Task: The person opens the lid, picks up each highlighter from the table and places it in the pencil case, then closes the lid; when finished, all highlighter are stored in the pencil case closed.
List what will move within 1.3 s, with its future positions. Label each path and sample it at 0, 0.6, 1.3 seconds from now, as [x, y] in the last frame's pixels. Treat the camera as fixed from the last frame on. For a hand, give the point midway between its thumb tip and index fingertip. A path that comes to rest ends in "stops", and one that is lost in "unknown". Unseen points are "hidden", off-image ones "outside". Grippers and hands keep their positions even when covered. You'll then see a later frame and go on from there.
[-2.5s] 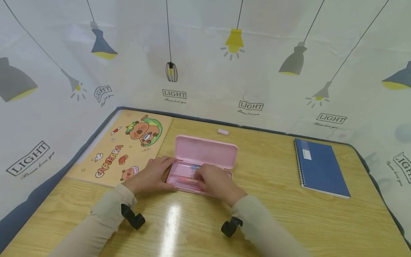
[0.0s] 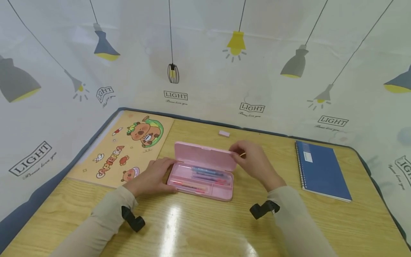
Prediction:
right hand: [229, 153] [225, 178] [219, 186]

